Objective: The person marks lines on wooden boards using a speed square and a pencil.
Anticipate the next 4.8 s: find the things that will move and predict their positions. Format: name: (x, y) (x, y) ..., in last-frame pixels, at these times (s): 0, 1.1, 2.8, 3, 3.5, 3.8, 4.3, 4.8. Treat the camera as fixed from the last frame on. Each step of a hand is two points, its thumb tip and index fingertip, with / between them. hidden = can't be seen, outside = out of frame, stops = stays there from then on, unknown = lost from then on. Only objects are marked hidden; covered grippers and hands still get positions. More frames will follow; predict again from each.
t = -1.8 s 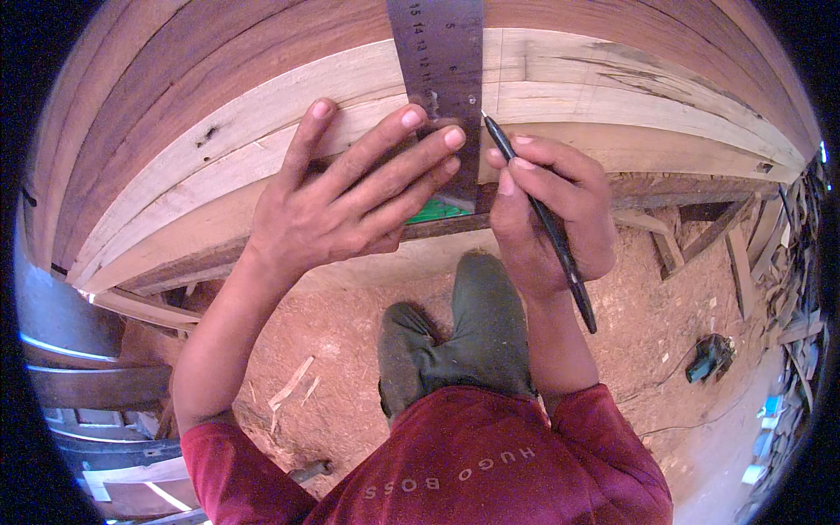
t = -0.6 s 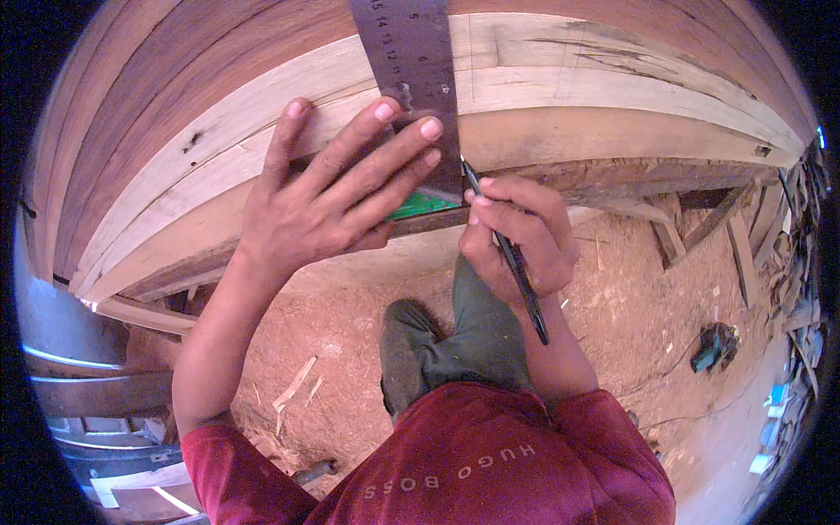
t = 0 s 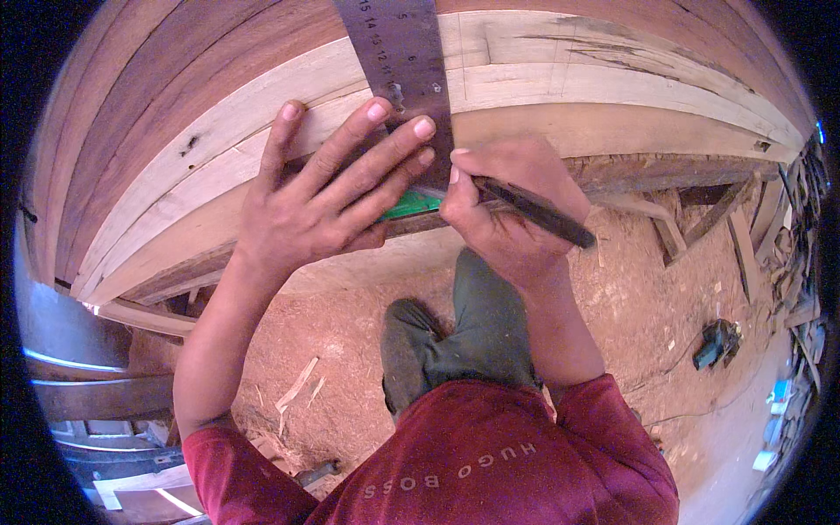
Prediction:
steel try square with green handle: (408, 81) (414, 79) (431, 79) (427, 79) (427, 79) (423, 77) (410, 78) (388, 74)
black pen: (528, 205) (510, 260) (536, 215) (526, 204) (526, 222) (524, 217) (522, 238) (520, 256)
left hand: (388, 217)/(420, 150) (383, 221)/(420, 150) (397, 220)/(439, 146) (398, 217)/(433, 151) (405, 212)/(434, 152) (403, 212)/(432, 148) (397, 210)/(431, 148) (402, 218)/(421, 148)
right hand: (461, 172)/(466, 158) (477, 224)/(487, 214) (490, 164)/(507, 159) (486, 155)/(502, 151) (487, 168)/(503, 164) (484, 171)/(499, 164) (482, 184)/(491, 178) (479, 198)/(489, 194)

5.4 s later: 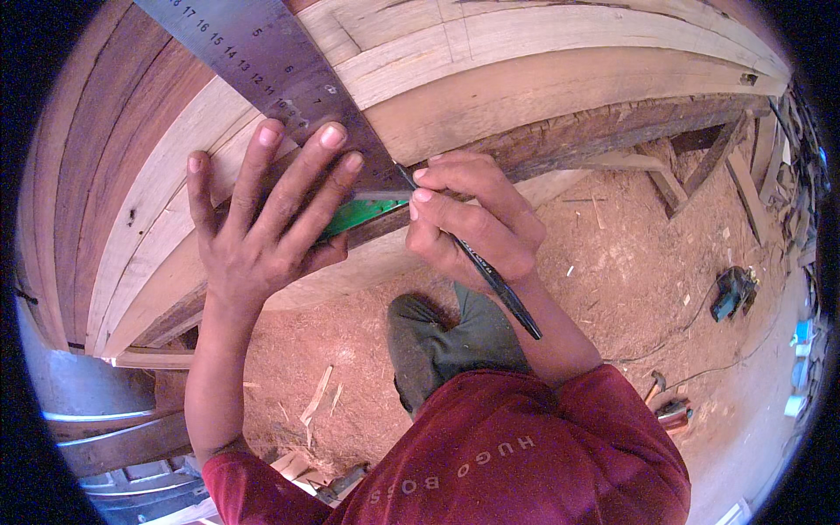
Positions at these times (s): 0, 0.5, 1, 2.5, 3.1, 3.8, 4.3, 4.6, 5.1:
steel try square with green handle: (302, 89) (299, 89) (368, 59) hidden (378, 53) (374, 54) (357, 56) stops
black pen: (470, 252) (507, 269) (556, 201) (545, 175) (542, 183) (531, 200) (527, 219) (533, 234) (583, 215)
left hand: (352, 229)/(351, 156) (353, 231)/(346, 159) (383, 206)/(409, 133) unknown
right hand: (423, 201)/(425, 199) (456, 219)/(468, 218) (504, 155)/(524, 145) (476, 124)/(509, 117) (478, 132)/(505, 121) (479, 151)/(496, 144) (482, 171)/(497, 168) (486, 183)/(500, 179) (541, 166)/(562, 162)

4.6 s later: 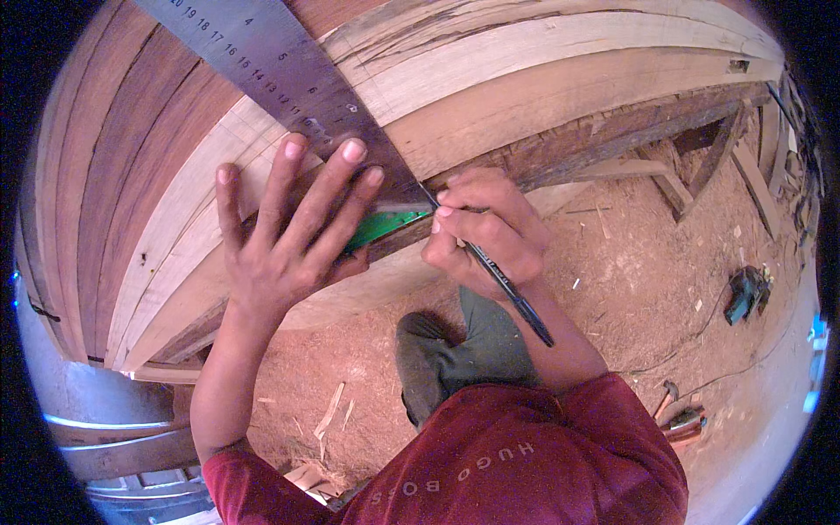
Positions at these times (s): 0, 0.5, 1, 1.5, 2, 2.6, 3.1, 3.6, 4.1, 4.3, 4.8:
steel try square with green handle: (315, 108) (313, 108) (342, 98) (342, 97) (343, 97) (342, 99) (343, 97) (343, 97) (365, 95) stops
black pen: (488, 264) (535, 243) (500, 207) (494, 206) (488, 205) (490, 220) (503, 231) (510, 254) (501, 219) (502, 255) (538, 184)
left hand: (378, 245)/(371, 171) (367, 239)/(366, 171) (373, 229)/(390, 167) unknown
right hand: (444, 217)/(449, 215) (492, 197)/(507, 193) (438, 162)/(457, 149) unknown

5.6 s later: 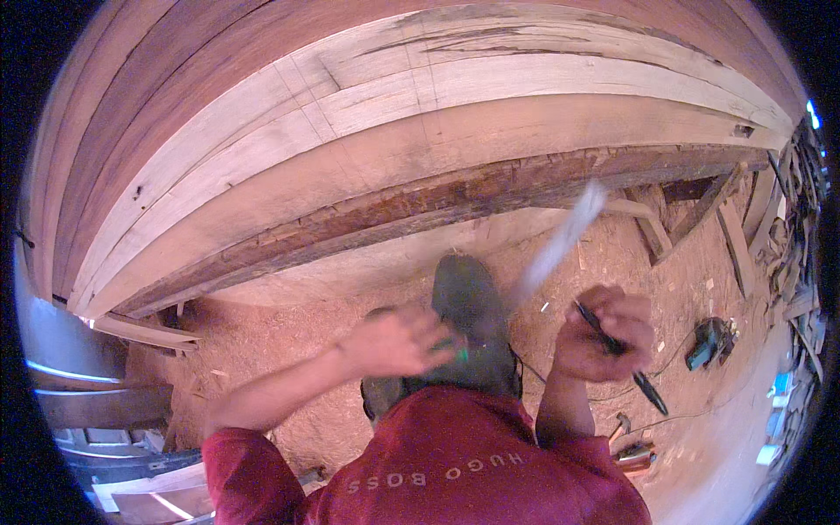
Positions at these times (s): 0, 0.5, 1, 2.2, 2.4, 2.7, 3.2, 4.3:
steel try square with green handle: (541, 269) (460, 350) hidden hidden hidden (410, 325) (437, 300) (360, 308)
black pen: (621, 356) (512, 319) (437, 339) (427, 351) (433, 341) (479, 321) (556, 325) (488, 316)
left hand: (422, 358)/(453, 337) (432, 357)/(441, 342) (293, 314)/(345, 261) (275, 329)/(336, 263) (281, 324)/(343, 260) (307, 306)/(367, 256) (439, 294)/(437, 287) (322, 370)/(276, 345)
right hand: (630, 364)/(602, 317) (474, 308)/(471, 307) (386, 362)/(387, 353) (378, 360)/(376, 353) (387, 357)/(386, 350) (440, 321)/(441, 317) (536, 310)/(526, 302) (465, 328)/(473, 326)

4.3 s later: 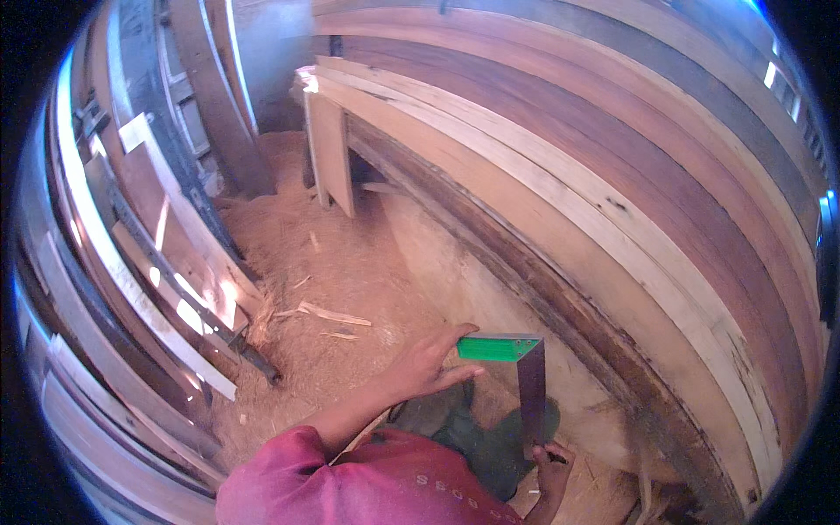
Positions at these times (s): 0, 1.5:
steel try square with green handle: (530, 374) (689, 320)
black pen: (554, 457) (645, 412)
left hand: (477, 378)/(474, 329) (603, 354)/(648, 360)
right hand: (535, 449)/(538, 452) (638, 376)/(634, 372)

